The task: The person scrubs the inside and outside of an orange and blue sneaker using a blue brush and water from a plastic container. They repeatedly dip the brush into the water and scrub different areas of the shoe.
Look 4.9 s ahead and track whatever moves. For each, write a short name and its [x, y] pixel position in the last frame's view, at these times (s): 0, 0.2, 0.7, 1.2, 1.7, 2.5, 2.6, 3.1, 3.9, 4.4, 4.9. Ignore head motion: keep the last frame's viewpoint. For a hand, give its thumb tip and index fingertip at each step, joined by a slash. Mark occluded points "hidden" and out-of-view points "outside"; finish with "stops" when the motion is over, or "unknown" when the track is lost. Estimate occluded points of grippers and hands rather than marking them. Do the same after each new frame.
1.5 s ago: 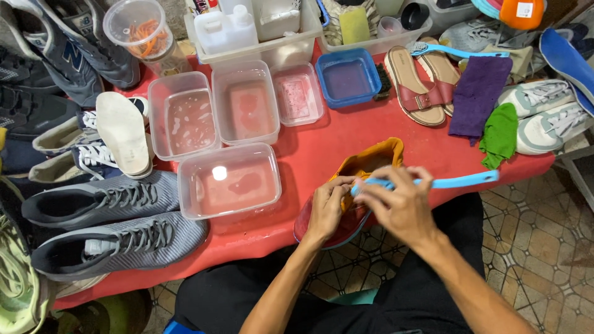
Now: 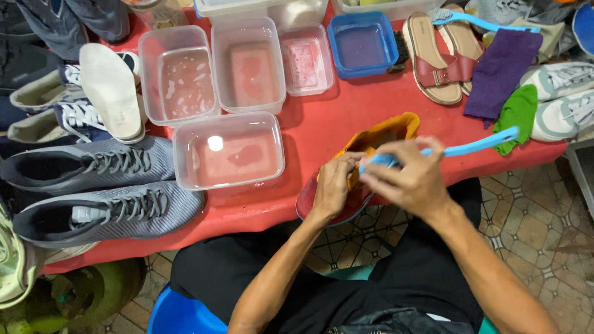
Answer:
long-handled blue brush: [438, 153] [427, 159] [434, 159] [433, 159] [435, 162] [450, 171] [458, 171] [447, 169] [440, 167] [434, 165] [442, 179]
left hand: [350, 159]/[368, 157] [349, 159]/[368, 156] [349, 160]/[368, 156] [350, 163]/[371, 158] [350, 160]/[370, 154] [362, 161]/[370, 154] [362, 160]/[370, 155] [359, 158]/[368, 151] [359, 160]/[368, 152] [368, 167]/[372, 156] [370, 164]/[373, 155]
right hand: [365, 173]/[367, 172] [354, 188]/[356, 187] [354, 180]/[356, 176] [355, 179]/[358, 175] [359, 179]/[359, 174] [379, 162]/[386, 153] [386, 156]/[396, 147] [376, 160]/[385, 155] [369, 164]/[375, 159] [379, 160]/[384, 141] [391, 159]/[391, 148]

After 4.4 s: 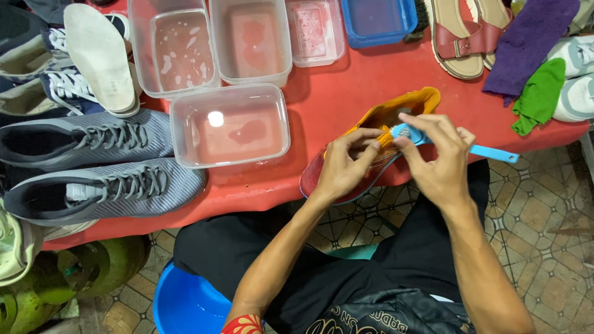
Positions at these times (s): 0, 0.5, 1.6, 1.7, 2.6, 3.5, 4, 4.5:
orange and blue sneaker: [370, 147] [375, 157] [373, 148] [374, 146] [372, 154] [370, 154] [383, 153] [379, 152]
long-handled blue brush: [454, 146] [462, 161] [456, 139] [459, 138] [451, 156] [443, 151] [464, 197] [503, 280]
left hand: [380, 146]/[385, 135] [383, 144]/[387, 133] [370, 139]/[377, 129] [369, 137]/[371, 126] [377, 136]/[388, 127] [370, 147]/[375, 151] [370, 140]/[378, 131] [369, 140]/[376, 130]
right hand: [393, 139]/[400, 118] [407, 139]/[407, 126] [397, 135]/[405, 93] [404, 133]/[413, 90] [386, 142]/[395, 116] [368, 156]/[360, 116] unknown

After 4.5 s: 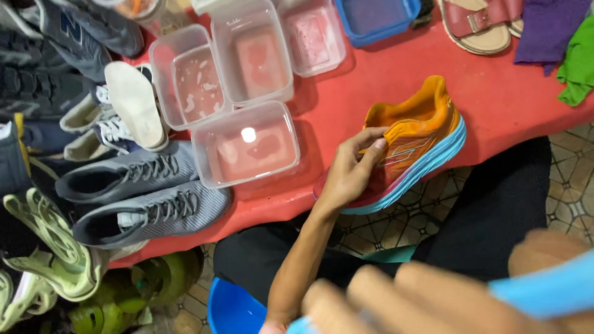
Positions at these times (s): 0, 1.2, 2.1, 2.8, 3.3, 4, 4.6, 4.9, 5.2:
orange and blue sneaker: [395, 152] [390, 156] [391, 157] [381, 157] stops
long-handled blue brush: [492, 297] [506, 127] [520, 134] [494, 118] [481, 127] [455, 143] [476, 134] [487, 135] [491, 130]
left hand: [382, 141]/[389, 130] [380, 141]/[390, 130] [379, 140]/[391, 129] [359, 132]/[388, 129] [358, 127]/[392, 125] [356, 130]/[390, 127] [356, 128]/[390, 127] stops
right hand: outside/[333, 332] [430, 139]/[437, 121] [429, 131]/[438, 108] [397, 147]/[395, 135] [385, 153]/[387, 148] [368, 175]/[367, 169] [379, 152]/[386, 148] [387, 149]/[389, 138] [389, 140]/[392, 129]

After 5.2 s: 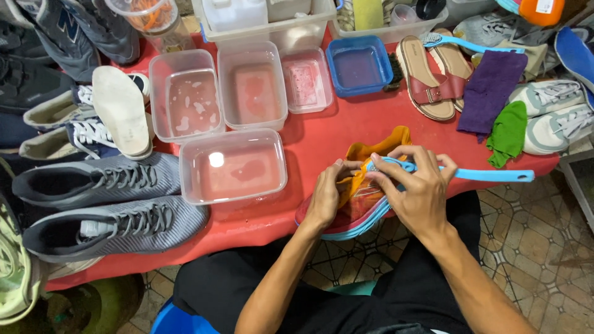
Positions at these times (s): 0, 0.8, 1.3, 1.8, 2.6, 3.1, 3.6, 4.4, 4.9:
long-handled blue brush: [449, 173] [445, 172] [452, 169] [443, 174] [460, 179] [457, 179] [460, 174] [452, 180] [457, 182]
left hand: [339, 159]/[364, 163] [338, 156]/[365, 158] [340, 158]/[364, 160] [337, 158]/[363, 162] [340, 160]/[367, 162] [366, 175]/[372, 161] [364, 173]/[372, 163] [368, 172]/[371, 163] [376, 177]/[376, 167]
right hand: [370, 174]/[373, 164] [369, 175]/[371, 167] [374, 167]/[375, 158] [360, 183]/[362, 173] [377, 171]/[382, 164] [386, 173]/[389, 162] [388, 165]/[394, 157] [382, 175]/[385, 167] [389, 175]/[394, 160]

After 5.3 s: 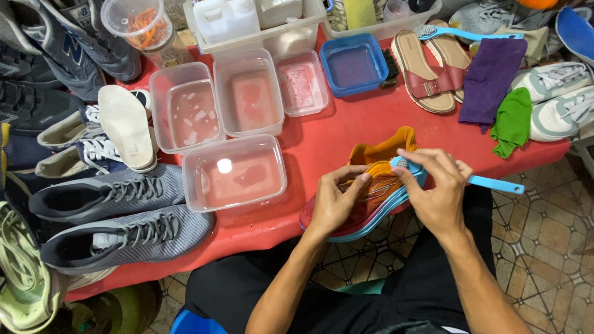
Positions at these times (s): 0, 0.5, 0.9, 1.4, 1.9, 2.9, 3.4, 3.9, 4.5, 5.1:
long-handled blue brush: [456, 176] [465, 174] [469, 166] [449, 161] [452, 155] [433, 171] [426, 172] [431, 171] [461, 171] [444, 175]
left hand: [370, 174]/[371, 167] [366, 174]/[367, 167] [364, 173]/[365, 166] [357, 170]/[365, 162] [350, 169]/[366, 166] [350, 165]/[368, 168] [353, 171]/[366, 164] [351, 172]/[367, 167] [365, 180]/[368, 163] [368, 179]/[368, 169]
right hand: [393, 169]/[398, 154] [406, 165]/[411, 154] [405, 161]/[411, 149] [374, 172]/[379, 156] [373, 174]/[381, 169] [357, 187]/[363, 181] [353, 196]/[357, 188] [357, 194]/[362, 187] [387, 164]/[393, 151] [381, 177]/[390, 149]

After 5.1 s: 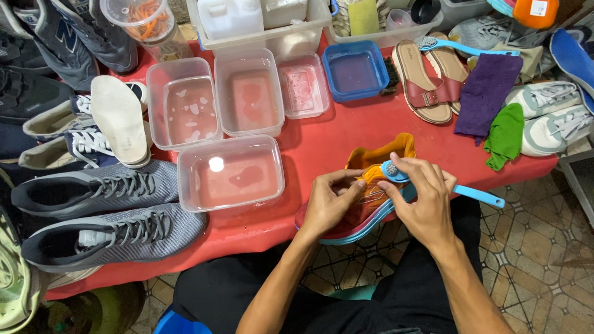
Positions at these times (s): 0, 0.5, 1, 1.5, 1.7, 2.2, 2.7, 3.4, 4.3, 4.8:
orange and blue sneaker: [361, 191] [361, 185] [362, 182] [360, 179] [359, 179] [358, 179] [359, 179] [365, 178] [372, 178] [373, 181]
long-handled blue brush: [443, 185] [437, 172] [433, 169] [418, 169] [414, 168] [420, 166] [417, 167] [407, 179] [445, 238] [484, 298]
left hand: [366, 185]/[366, 175] [366, 218]/[345, 166] [358, 220]/[345, 180] [355, 216]/[349, 178] [355, 216]/[349, 177] [357, 227]/[347, 174] [357, 226]/[349, 172] [353, 218]/[350, 177] [357, 227]/[348, 175] [359, 229]/[348, 178]
right hand: [380, 184]/[390, 156] [373, 165]/[388, 147] [375, 170]/[381, 147] [353, 188]/[354, 169] [349, 187]/[353, 178] [351, 186]/[352, 177] [350, 189]/[351, 182] [336, 211]/[333, 191] unknown

